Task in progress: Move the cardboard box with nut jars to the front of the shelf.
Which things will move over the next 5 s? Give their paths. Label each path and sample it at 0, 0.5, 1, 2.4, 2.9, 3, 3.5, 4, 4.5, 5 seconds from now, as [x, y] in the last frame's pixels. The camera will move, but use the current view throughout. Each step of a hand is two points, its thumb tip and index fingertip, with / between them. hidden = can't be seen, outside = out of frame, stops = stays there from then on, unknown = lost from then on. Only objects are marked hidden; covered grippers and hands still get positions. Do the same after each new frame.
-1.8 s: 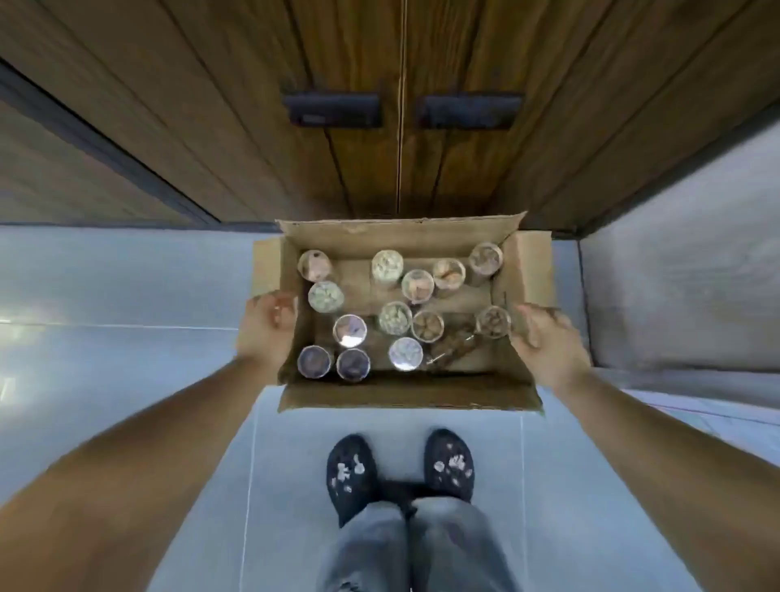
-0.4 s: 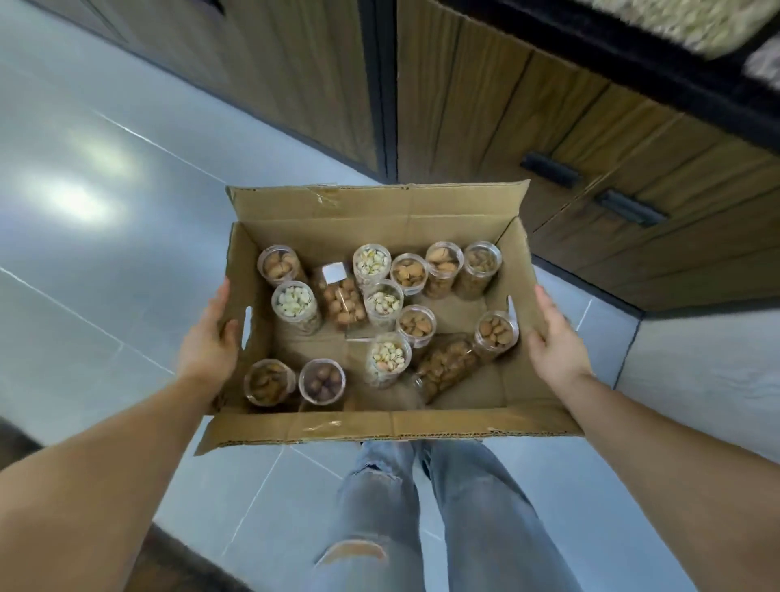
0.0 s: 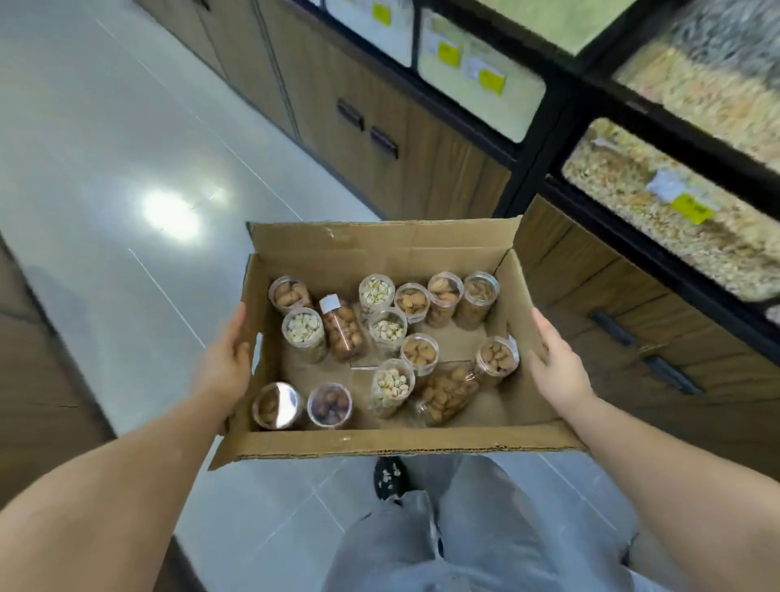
open cardboard box: [388, 342] [291, 199] [174, 112] outside outside outside outside outside outside outside
clear jar of pistachios: [305, 333] [217, 223] [114, 142] outside outside outside outside outside outside outside
clear jar of pistachios: [391, 387] [303, 234] [194, 134] outside outside outside outside outside outside outside
clear jar of pistachios: [377, 295] [273, 180] [160, 108] outside outside outside outside outside outside outside
clear jar of pistachios: [388, 331] [294, 208] [186, 129] outside outside outside outside outside outside outside
clear jar of dark nuts: [330, 405] [260, 273] [166, 180] outside outside outside outside outside outside [1, 90]
clear jar of brown nuts: [277, 406] [208, 283] [119, 190] outside outside outside outside outside outside [0, 93]
clear jar of almonds: [290, 297] [191, 196] [85, 128] outside outside outside outside outside outside outside
clear jar of pecans: [342, 328] [255, 221] [157, 152] outside outside outside outside outside outside [5, 123]
left hand: [245, 341]/[243, 303] [160, 238]/[147, 207] [66, 163]/[45, 141] outside outside outside outside outside outside outside
right hand: [532, 354]/[533, 311] [411, 174]/[401, 139] [271, 70]/[256, 46] outside outside outside outside outside outside outside

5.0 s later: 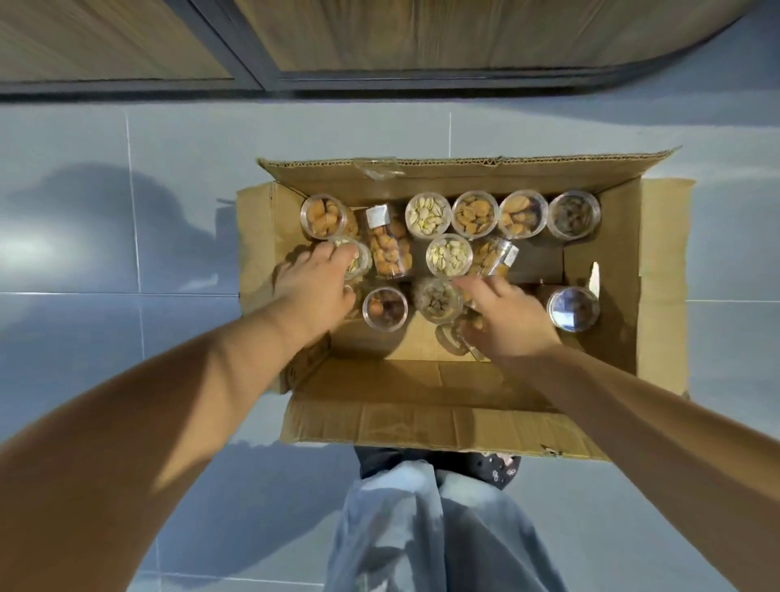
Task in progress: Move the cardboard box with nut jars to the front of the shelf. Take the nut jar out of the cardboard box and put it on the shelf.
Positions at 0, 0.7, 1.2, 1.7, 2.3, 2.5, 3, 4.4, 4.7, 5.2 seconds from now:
clear jar of pistachios: [350, 260] [344, 286] outside hidden hidden hidden hidden hidden hidden hidden
clear jar of pistachios: [438, 299] [441, 341] outside hidden hidden hidden hidden hidden hidden hidden
clear jar of brown nuts: [330, 317] [330, 345] stops
left hand: [350, 282]/[353, 238] [344, 308]/[342, 260] outside unknown
right hand: [464, 324]/[455, 276] [440, 359]/[455, 313] outside/[459, 475] unknown

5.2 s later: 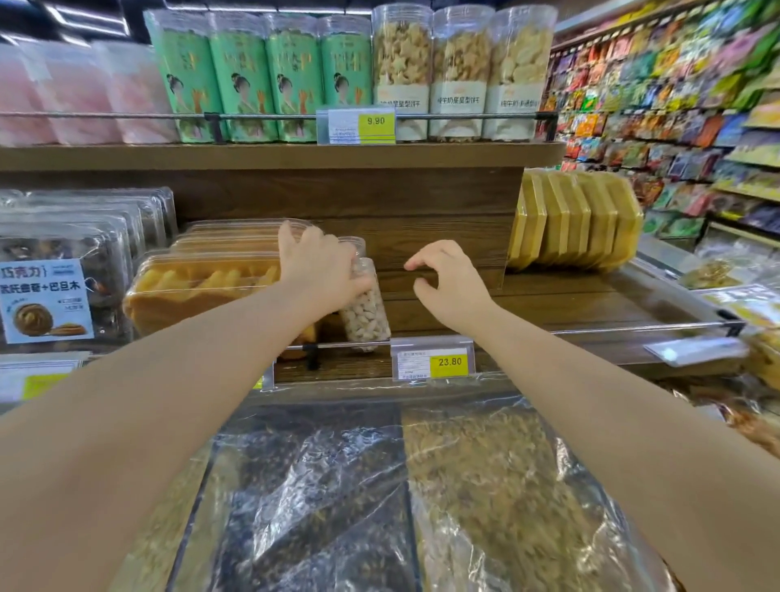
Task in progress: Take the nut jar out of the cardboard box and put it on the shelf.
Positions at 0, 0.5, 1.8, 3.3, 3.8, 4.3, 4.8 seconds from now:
left hand: [377, 272]/[349, 266] [377, 293]/[362, 270] unknown

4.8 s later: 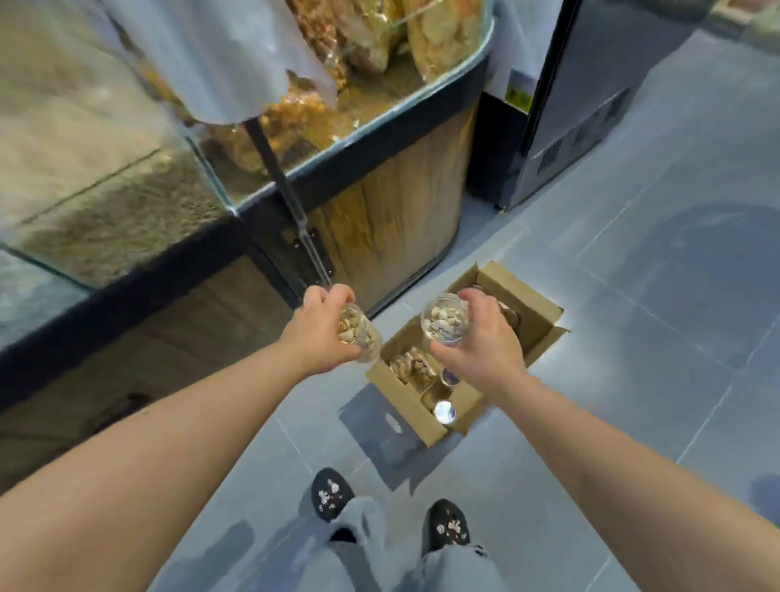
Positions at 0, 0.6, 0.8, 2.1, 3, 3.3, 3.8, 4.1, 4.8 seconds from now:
clear jar of pistachios: [357, 332] outside outside outside outside outside outside stops
clear jar of pistachios: [446, 321] outside outside outside outside stops
left hand: [361, 348]/[355, 300] outside outside outside outside outside outside outside [59, 267]/[74, 263]
right hand: [431, 339]/[457, 294] outside outside outside outside outside outside outside outside

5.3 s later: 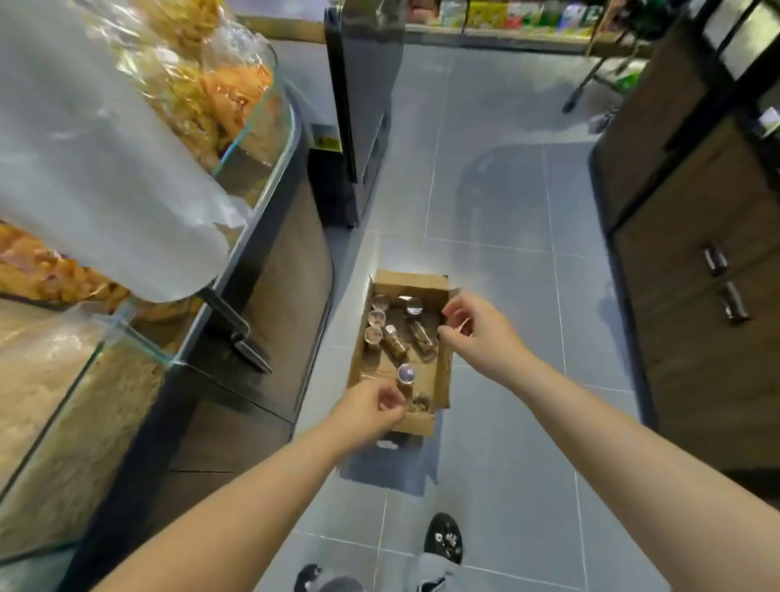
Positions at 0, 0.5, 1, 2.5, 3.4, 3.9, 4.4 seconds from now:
clear jar of dark nuts: [406, 380] [406, 380] [408, 373] [368, 366] hidden hidden hidden
clear jar of brown nuts: [420, 404] [420, 404] [420, 396] [429, 345] outside hidden outside
left hand: [406, 409]/[407, 405] [391, 361]/[392, 356] [397, 371]/[414, 353] [381, 367]/[369, 333] unknown
right hand: [439, 325]/[442, 314] [430, 335]/[428, 325] [430, 381]/[417, 377] [427, 359]/[419, 339] unknown

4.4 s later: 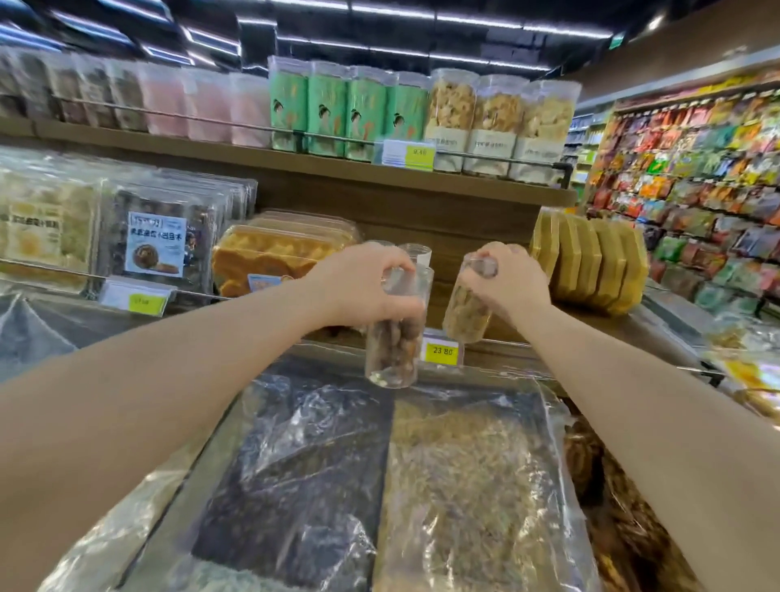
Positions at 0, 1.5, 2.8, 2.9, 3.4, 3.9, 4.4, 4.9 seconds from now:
clear jar of dark nuts: [397, 327] [457, 299] hidden hidden hidden hidden hidden hidden
clear jar of brown nuts: [470, 299] [465, 259] hidden hidden hidden hidden hidden hidden
left hand: [427, 300]/[420, 266] [487, 296]/[475, 271] unknown
right hand: [462, 266]/[474, 258] [518, 278]/[516, 265] unknown

